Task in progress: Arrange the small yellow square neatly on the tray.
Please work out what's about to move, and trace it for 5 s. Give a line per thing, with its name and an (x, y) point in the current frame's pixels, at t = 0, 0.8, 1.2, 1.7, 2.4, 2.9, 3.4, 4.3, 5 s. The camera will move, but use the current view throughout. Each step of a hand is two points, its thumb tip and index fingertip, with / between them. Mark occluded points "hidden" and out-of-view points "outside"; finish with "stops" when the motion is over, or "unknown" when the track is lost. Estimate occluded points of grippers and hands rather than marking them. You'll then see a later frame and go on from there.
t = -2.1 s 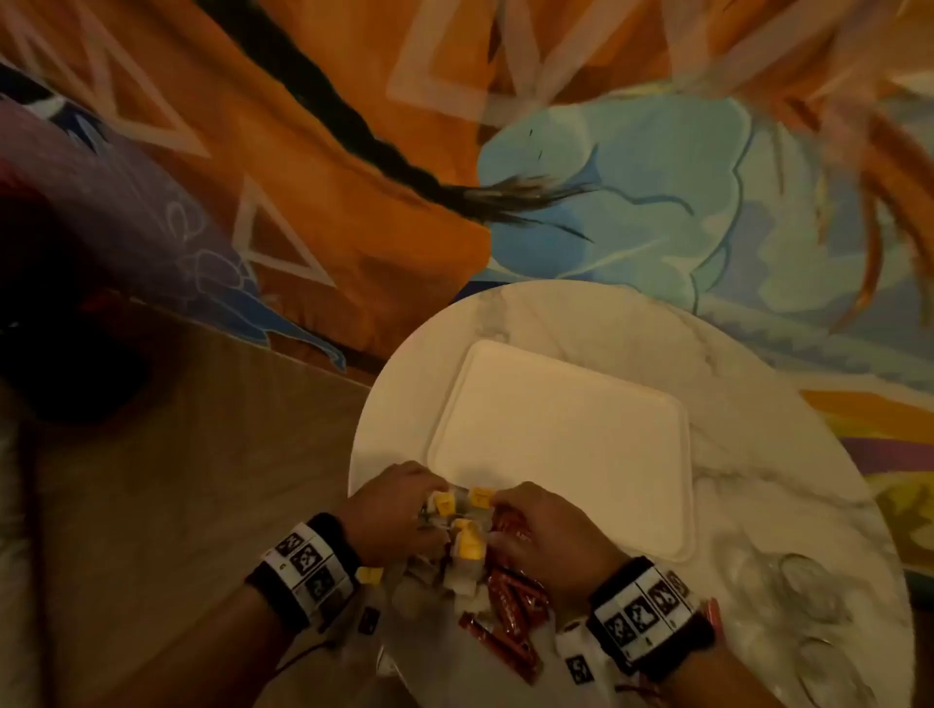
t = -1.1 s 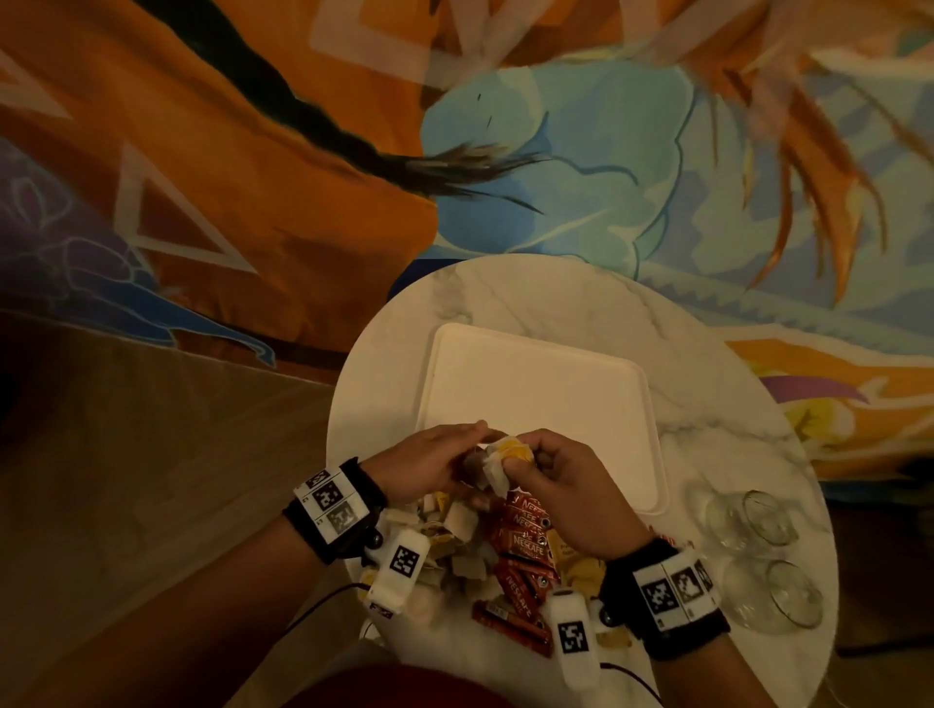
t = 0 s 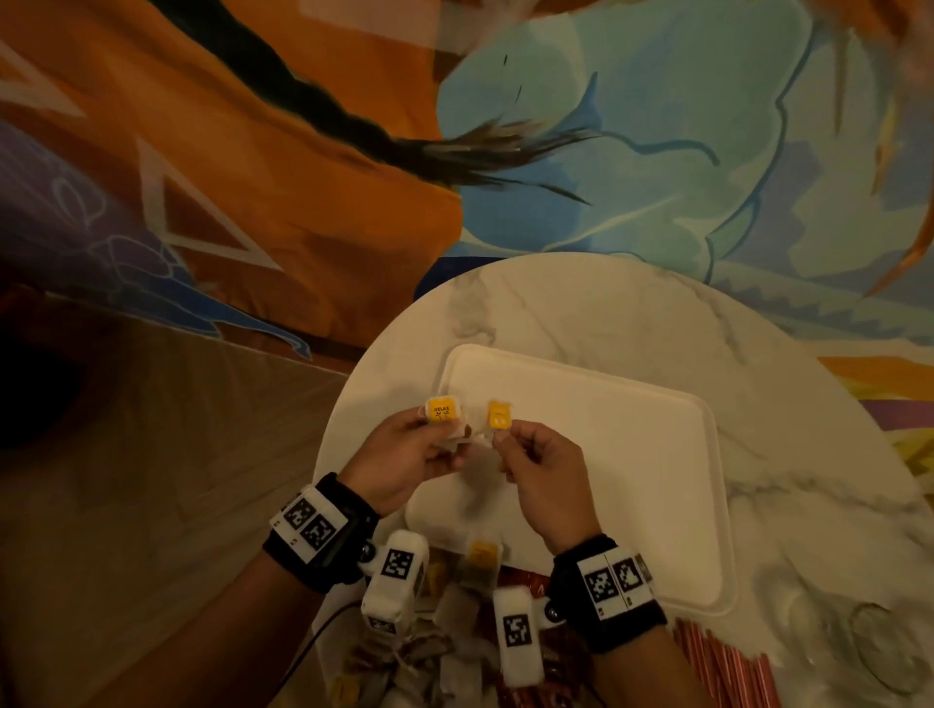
tea bag with yellow tag: (499, 419) (464, 361) stops
tea bag with yellow tag: (442, 412) (432, 367) (449, 367) (502, 350) (491, 366) hidden hidden hidden (493, 370)
tea bag with yellow tag: hidden hidden (426, 379) (441, 356) (463, 366) (487, 356) (507, 355) (509, 366) (518, 370)
left hand: (456, 421)/(470, 420) (431, 382)/(442, 383) (448, 385)/(451, 382) (467, 345)/(441, 377) (469, 377)/(461, 375) (485, 386)/(496, 333) (496, 363)/(499, 372) (481, 382)/(486, 377) (441, 640)/(428, 604)
right hand: (501, 432)/(493, 434) (475, 361)/(470, 366) (472, 377)/(471, 366) (502, 370)/(499, 360) (492, 376)/(483, 368) (490, 356)/(487, 358) (502, 372)/(516, 356) (512, 385)/(510, 379) (456, 640)/(453, 588)

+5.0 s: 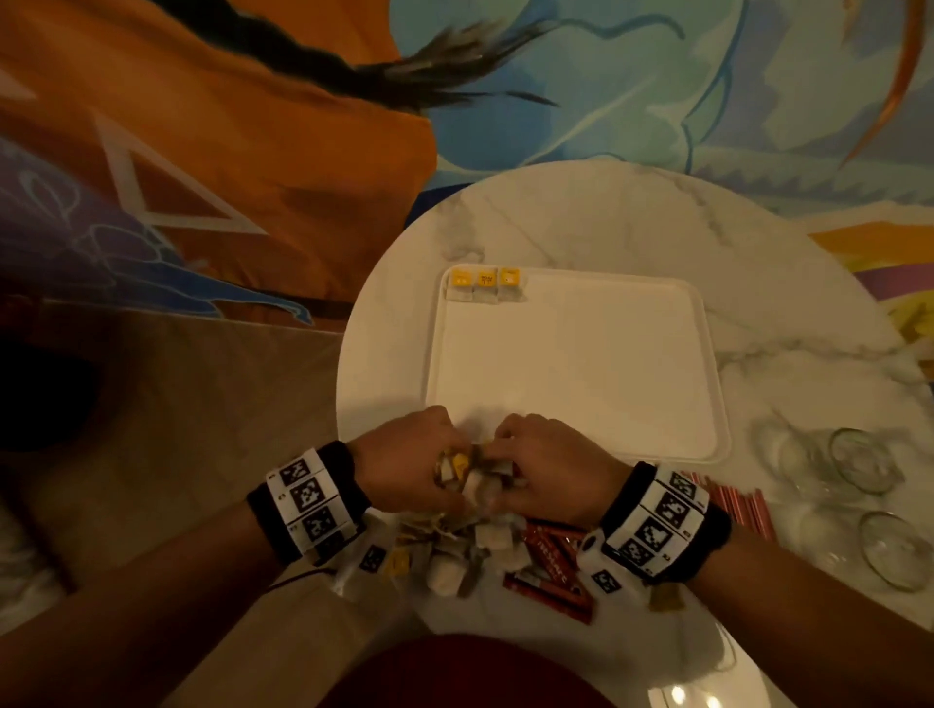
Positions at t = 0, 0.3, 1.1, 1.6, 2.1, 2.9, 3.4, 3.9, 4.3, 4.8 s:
tea bag with yellow tag: hidden hidden (527, 406) (515, 351) (493, 359) (479, 303) (453, 300) (453, 292) stops
tea bag with yellow tag: hidden hidden hidden hidden hidden (433, 337) (419, 331) (434, 326) (458, 319) (480, 300)
left hand: (471, 505)/(456, 482) (475, 517)/(476, 475) (471, 451)/(467, 452) (480, 368)/(496, 370) (485, 360)/(504, 374) (431, 341)/(442, 338) (415, 335)/(428, 339) (426, 327)/(441, 328) (444, 324)/(458, 326) (429, 335)/(449, 317)
right hand: (484, 502)/(476, 468) (473, 514)/(471, 471) (517, 424)/(508, 401) (501, 370)/(503, 342) (498, 358)/(482, 371) (481, 304)/(476, 302) (454, 295)/(457, 296) (452, 292)/(454, 319) (466, 328)/(470, 328) (487, 300)/(490, 298)

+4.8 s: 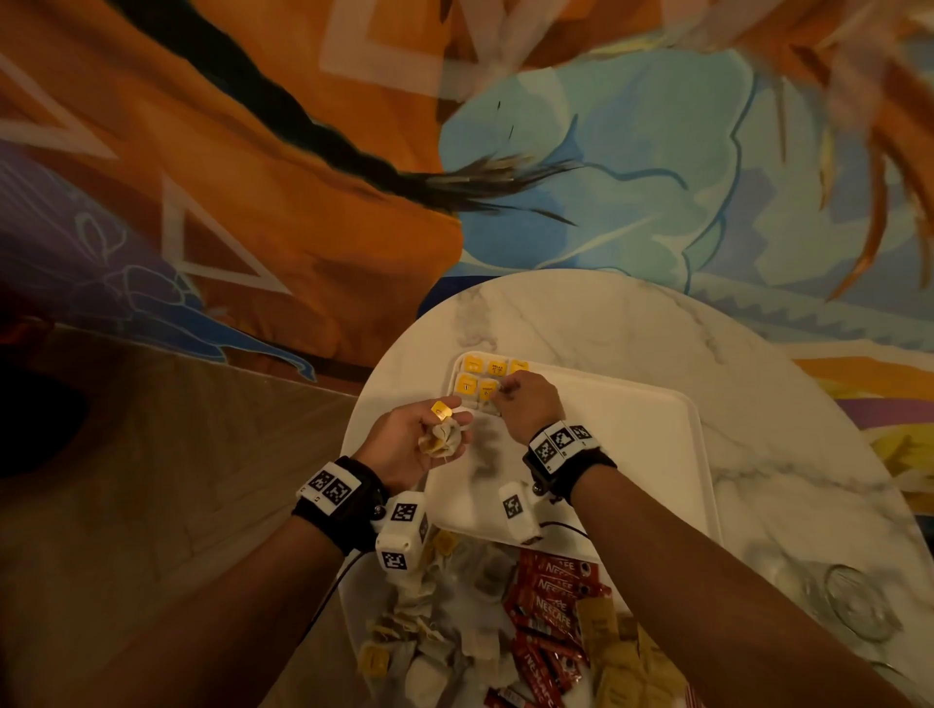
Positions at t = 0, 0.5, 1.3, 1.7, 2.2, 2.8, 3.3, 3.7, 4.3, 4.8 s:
tea bag with yellow tag: hidden hidden (481, 427) (495, 435) (517, 390) stops
tea bag with yellow tag: hidden hidden hidden hidden hidden (484, 427) (480, 442) (514, 414) (515, 408) hidden
tea bag with yellow tag: hidden hidden (452, 417) (470, 419) (459, 391) (465, 397) (462, 406) (453, 391) (470, 396) (483, 400)
left hand: (439, 421)/(459, 405) (456, 435)/(465, 406) (478, 422)/(484, 415) (494, 430)/(499, 421) (485, 404)/(482, 391) (479, 425)/(485, 391) (484, 430)/(486, 398) (480, 394)/(481, 392) (490, 404)/(491, 404) (474, 422)/(499, 385)
right hand: (496, 390)/(499, 389) (477, 402)/(477, 410) (501, 442)/(503, 448) (496, 438)/(494, 420) (525, 394)/(525, 391) (509, 388)/(506, 394) (488, 443)/(485, 423) (509, 419)/(514, 434) (513, 419)/(534, 412) (509, 398)/(507, 410)

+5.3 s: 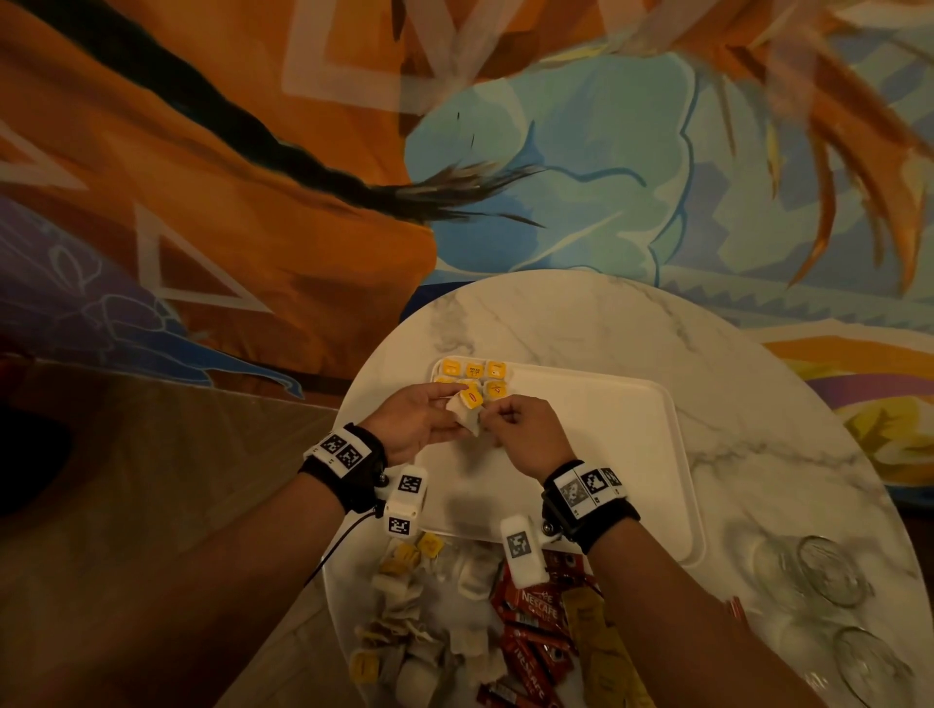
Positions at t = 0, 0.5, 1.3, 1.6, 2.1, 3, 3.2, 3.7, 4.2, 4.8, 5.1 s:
tea bag with yellow tag: (468, 403) (473, 411) (461, 435) (464, 436) (470, 418) (473, 410) stops
left hand: (462, 423)/(476, 393) (471, 415)/(476, 409) (456, 440)/(470, 420) (463, 445)/(470, 422) (462, 422)/(449, 425) (448, 545)/(448, 527) (439, 562)/(450, 541) (444, 560)/(440, 561) (458, 516)/(457, 528) (443, 560)/(445, 545) (434, 564)/(458, 540)
right hand: (487, 419)/(482, 424) (480, 416)/(485, 418) (474, 439)/(473, 435) (472, 440)/(472, 441) (496, 431)/(488, 431) (490, 535)/(484, 527) (482, 567)/(481, 561) (472, 565)/(488, 572) (481, 534)/(484, 547) (464, 693)/(458, 631) (480, 644)/(470, 633)

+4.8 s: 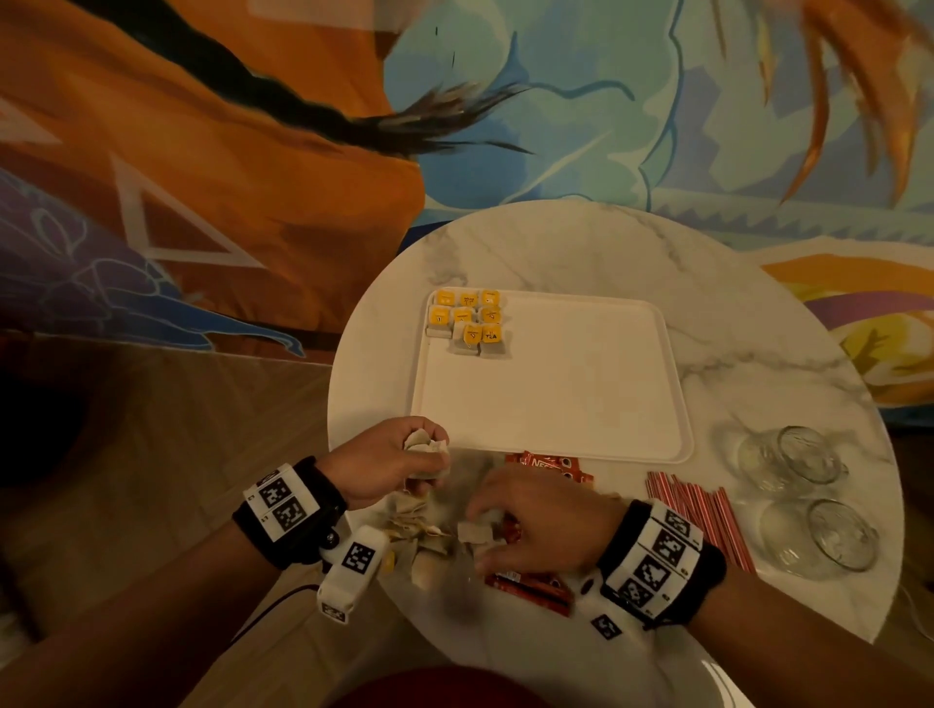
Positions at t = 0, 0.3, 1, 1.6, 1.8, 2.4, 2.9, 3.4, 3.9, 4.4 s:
tea bag with yellow tag: (476, 533) (474, 527) (478, 425) (454, 386) (447, 342) (434, 332) stops
tea bag with yellow tag: hidden hidden (457, 432) (420, 388) (404, 362) (402, 345) (421, 343) (437, 338) (433, 350) hidden
tea bag with yellow tag: hidden hidden hidden hidden hidden hidden hidden (395, 351) (398, 361) (415, 353)
left hand: (446, 463)/(448, 450) (438, 467)/(460, 445) (478, 441)/(489, 431) (438, 391)/(439, 389) (415, 369)/(422, 366) (402, 350)/(406, 356) (418, 354)/(421, 353) (392, 363)/(403, 341) (402, 365)/(407, 353) (412, 341)/(423, 350)
right hand: (471, 564)/(464, 519) (485, 531)/(475, 524) (481, 427)/(469, 422) (461, 392)/(463, 396) (450, 347)/(458, 353) (440, 327)/(447, 314) (424, 345)/(426, 356) (438, 343)/(452, 353) (433, 344)/(449, 345) (422, 364)/(423, 355)

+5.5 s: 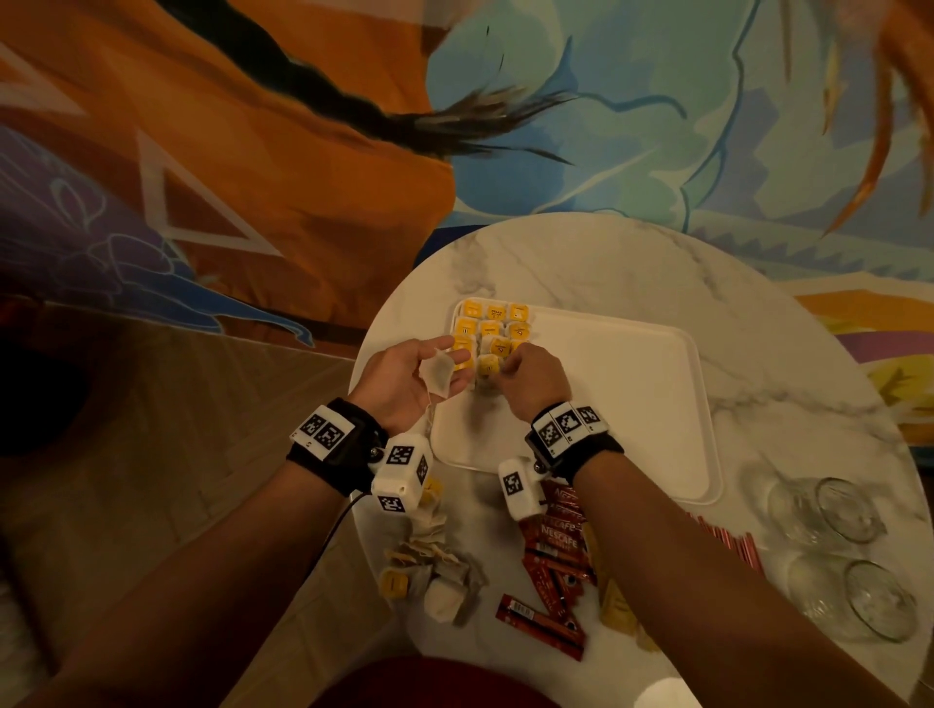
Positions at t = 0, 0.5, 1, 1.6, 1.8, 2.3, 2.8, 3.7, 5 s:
tea bag with yellow tag: (436, 374) (441, 355) (448, 353) (483, 368) (483, 371) (495, 379) (521, 378) stops
bunch of tea bags: (426, 555) (426, 555) (426, 555) (426, 555) (426, 555) (426, 555) (426, 555) (424, 537) (485, 487)
left hand: (434, 353)/(453, 346) (442, 360)/(452, 323) (435, 375)/(459, 327) (485, 370)/(495, 372) (491, 381)/(505, 381) (478, 375)/(486, 366) (442, 401)/(447, 391) (429, 584)/(447, 498) (473, 517)/(476, 481)
right hand: (494, 374)/(504, 371) (452, 423)/(444, 392) (474, 380)/(464, 395) (505, 363)/(506, 366) (504, 363)/(502, 367) (504, 378)/(509, 381) (526, 375)/(530, 380) (441, 565)/(451, 545) (504, 473)/(502, 466)

